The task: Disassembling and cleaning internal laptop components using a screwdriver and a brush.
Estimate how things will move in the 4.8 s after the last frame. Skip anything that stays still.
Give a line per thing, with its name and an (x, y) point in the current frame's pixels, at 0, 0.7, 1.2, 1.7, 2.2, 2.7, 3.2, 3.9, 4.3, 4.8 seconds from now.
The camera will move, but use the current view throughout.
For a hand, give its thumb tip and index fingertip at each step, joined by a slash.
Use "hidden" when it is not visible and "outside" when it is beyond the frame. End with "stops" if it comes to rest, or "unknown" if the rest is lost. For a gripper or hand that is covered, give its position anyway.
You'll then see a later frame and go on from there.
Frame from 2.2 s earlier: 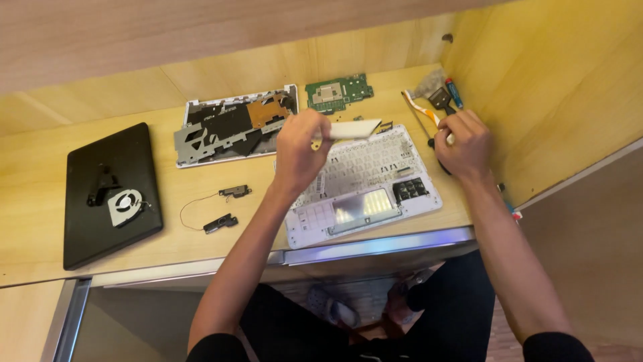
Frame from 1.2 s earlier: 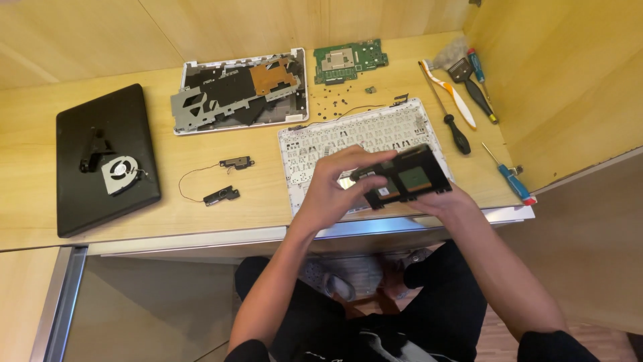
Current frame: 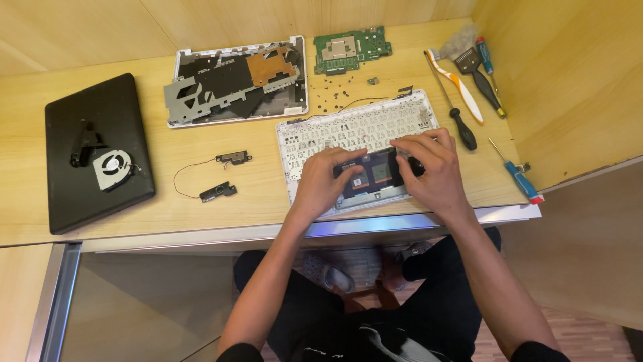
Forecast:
laptop touchpad module: (373, 172) (373, 174) (373, 172) (375, 172) (372, 163) (375, 175) (374, 176) (364, 149) (375, 140) (366, 168)
left hand: (363, 169)/(366, 152) (366, 175)/(367, 153) (365, 172)/(366, 154) (369, 169)/(374, 153) (366, 152)/(373, 137) (369, 170)/(371, 157) (357, 169)/(368, 145) (341, 144)/(341, 118) (360, 174)/(349, 129) (331, 167)/(342, 148)
right hand: (399, 156)/(390, 145) (433, 144)/(420, 139) (433, 144)/(422, 140) (435, 143)/(424, 140) (435, 143)/(424, 141) (435, 143)/(424, 140) (436, 142)/(423, 140) (412, 149)/(407, 150) (395, 147)/(392, 128) (375, 150)/(362, 147)

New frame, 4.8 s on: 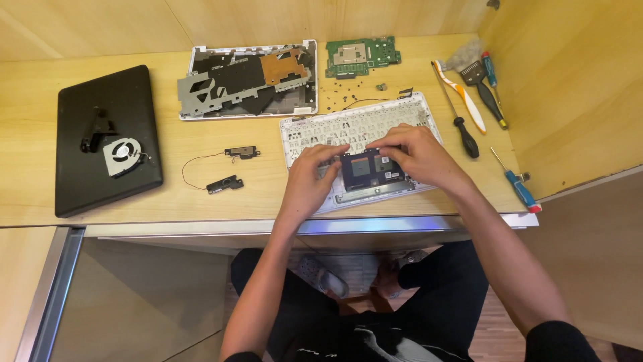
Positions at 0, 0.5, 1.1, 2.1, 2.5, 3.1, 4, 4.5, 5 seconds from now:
laptop touchpad module: (372, 168) (366, 174) (369, 180) (376, 183) stops
long black-handled screwdriver: (459, 123) (459, 123) (459, 123) (459, 123) (459, 123) (453, 40) (453, 51) (447, 56) (448, 55)
white laptop keyboard top case: (362, 151) (362, 151) (368, 157) (371, 161) stops
left hand: (338, 165)/(350, 147) (340, 170)/(348, 157) (355, 185)/(344, 170) (382, 213)/(377, 186) (385, 211)/(381, 188) (388, 212)/(378, 188) (324, 99)/(327, 103) (322, 105)/(321, 104) (328, 92)/(326, 90)
right hand: (381, 151)/(369, 148) (380, 164)/(372, 159) (371, 213)/(374, 167) (459, 129)/(461, 125) (493, 103)/(488, 106) (462, 50)/(471, 44) (481, 30)/(461, 41) (477, 34)/(457, 44) (475, 32)/(455, 43)

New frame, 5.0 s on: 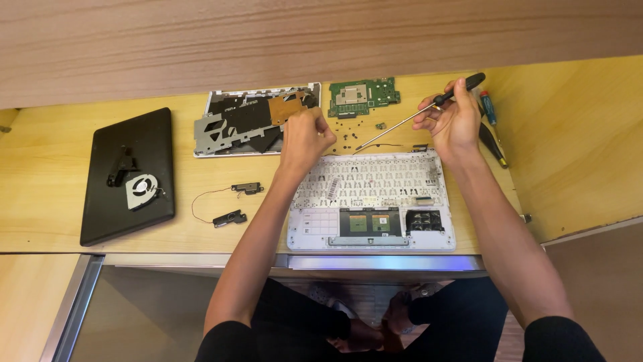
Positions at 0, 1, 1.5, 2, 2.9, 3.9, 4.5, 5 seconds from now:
long black-handled screwdriver: (439, 101) (415, 117) (414, 118) (405, 128) (389, 152) (388, 156) (347, 162) (349, 172)
left hand: (326, 134)/(325, 132) (333, 214)/(350, 202) (337, 218)/(368, 204) (335, 237)/(347, 224) (335, 232)/(341, 216) (335, 233)/(342, 212) (348, 204)/(348, 201) (347, 204)/(342, 201)
right hand: (465, 79)/(447, 88) (428, 94)/(420, 105) (427, 95)/(418, 104) (404, 111)/(408, 115) (388, 139)/(392, 139) (386, 143)/(392, 144) (332, 181)/(334, 173) (331, 198)/(336, 192)

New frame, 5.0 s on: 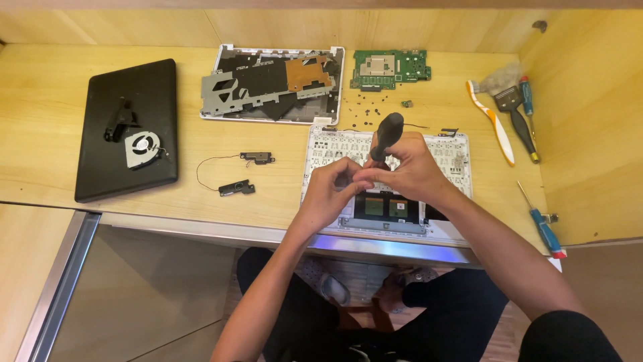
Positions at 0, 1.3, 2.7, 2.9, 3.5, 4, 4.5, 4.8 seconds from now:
long black-handled screwdriver: (381, 149) (496, 44) (458, 55) (459, 54) (438, 89) (405, 117) (414, 146) (425, 141)
left hand: (371, 184)/(366, 180) (358, 120)/(363, 118) (389, 194)/(390, 190) (386, 195)/(392, 197) (384, 205)/(381, 207) (384, 206)/(380, 207) (407, 200)/(396, 185) (400, 185)/(403, 187)
right hand: (358, 176)/(364, 170) (461, 67)/(461, 65) (431, 86)/(433, 84) (432, 85)/(434, 84) (408, 143)/(409, 136) (389, 164)/(391, 161) (393, 183)/(396, 180) (397, 179)/(392, 180)

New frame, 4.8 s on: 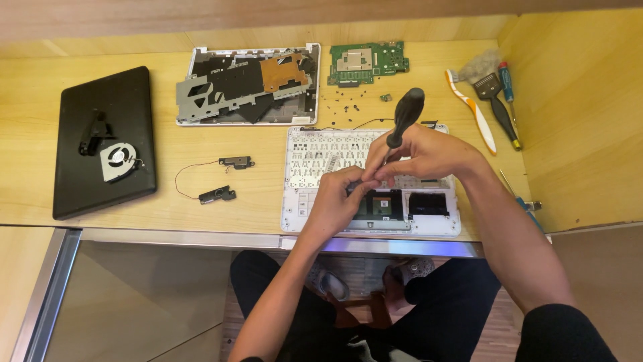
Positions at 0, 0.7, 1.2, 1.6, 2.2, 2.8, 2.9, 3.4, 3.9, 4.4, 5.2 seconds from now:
long black-handled screwdriver: (396, 138) (374, 145) (383, 152) (380, 131) (418, 56) (409, 74) (408, 76) (414, 63) (432, 62) (470, 146) (449, 147)
left hand: (377, 183)/(379, 185) (377, 183)/(377, 184) (380, 185)/(374, 183) (377, 182)/(379, 177) (322, 118)/(323, 118) (340, 124)/(339, 122) (359, 155)/(355, 152) (390, 194)/(398, 194) (395, 220)/(395, 214) (395, 219)/(390, 210) (388, 211)/(391, 190)
right hand: (371, 179)/(365, 180) (364, 177)/(362, 179) (363, 185)/(369, 183) (369, 177)/(364, 173) (391, 95)/(389, 93) (394, 94)/(392, 90) (395, 92)/(394, 90) (392, 96)/(390, 94) (402, 116)/(399, 114) (422, 173)/(417, 169) (414, 175)/(410, 174)

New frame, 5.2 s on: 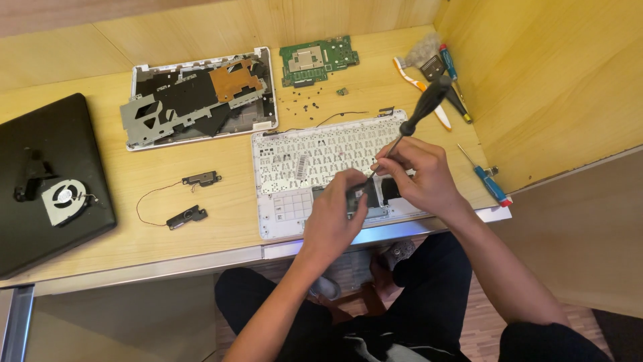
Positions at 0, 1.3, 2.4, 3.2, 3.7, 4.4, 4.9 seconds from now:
long black-handled screwdriver: (408, 128) (367, 131) hidden (388, 60) stops
black-handled dusting brush: (433, 69) (433, 69) (433, 69) (433, 69) (433, 69) (450, 79) (468, 86)
left hand: (363, 199)/(362, 178) (370, 173)/(373, 170) (376, 173)/(377, 142) (316, 162)/(331, 146) (311, 199)/(318, 188) (310, 194)/(315, 183) (305, 190)/(310, 182)
right hand: (380, 160)/(376, 159) (373, 160)/(364, 165) (393, 59)/(389, 78) (413, 87)/(400, 79) (413, 86)/(404, 84) (438, 93)/(440, 78) (459, 70)/(447, 51)

